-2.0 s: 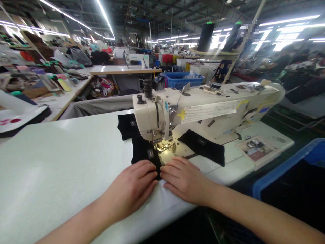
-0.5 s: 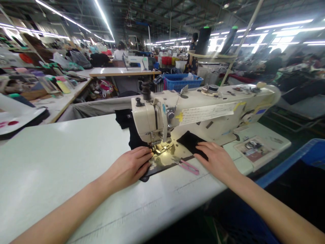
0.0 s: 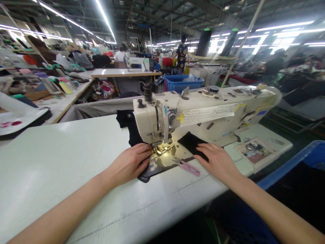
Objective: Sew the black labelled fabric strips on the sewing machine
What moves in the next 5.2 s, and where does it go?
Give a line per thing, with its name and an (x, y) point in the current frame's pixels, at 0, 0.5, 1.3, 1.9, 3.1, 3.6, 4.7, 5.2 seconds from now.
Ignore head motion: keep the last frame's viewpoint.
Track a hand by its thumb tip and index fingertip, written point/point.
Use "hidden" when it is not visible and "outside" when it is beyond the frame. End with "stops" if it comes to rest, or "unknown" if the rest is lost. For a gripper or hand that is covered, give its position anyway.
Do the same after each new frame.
black labelled fabric strip: (196, 145) (198, 141) (156, 193) (153, 196) (150, 190) (150, 189) (148, 175) (146, 162)
left hand: (150, 159)/(156, 156) (149, 158)/(155, 153) (157, 175)/(158, 166) (153, 155)/(154, 155) (151, 161)/(156, 156) (151, 160)/(156, 155) (159, 217)/(171, 207) (156, 197)/(164, 187)
right hand: (197, 154)/(196, 150) (205, 145)/(204, 144) (175, 213)/(169, 195) (162, 210)/(171, 240) (170, 204)/(165, 196) (170, 204)/(164, 196) (171, 206)/(165, 201) (166, 192)/(161, 182)

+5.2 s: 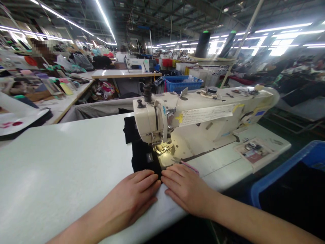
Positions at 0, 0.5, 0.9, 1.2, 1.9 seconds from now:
black labelled fabric strip: (145, 161) (142, 150) (138, 143) (136, 138) (135, 136)
left hand: (155, 196)/(163, 186) (152, 179)/(159, 172) (150, 168)/(156, 162) (149, 162)/(155, 157) (148, 158)/(154, 153)
right hand: (165, 191)/(160, 181) (161, 179)/(161, 170) (164, 190)/(165, 182) (165, 193)/(167, 186) (166, 192)/(164, 184)

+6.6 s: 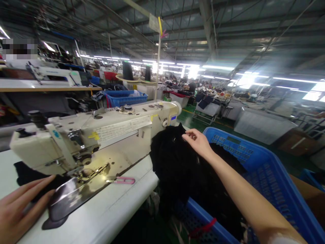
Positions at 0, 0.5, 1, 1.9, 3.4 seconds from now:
black labelled fabric strip: (176, 138) (172, 140) outside outside outside
right hand: (183, 136)/(185, 133) (179, 140)/(177, 136) (93, 233)/(92, 242) outside/(73, 223) (95, 243)/outside

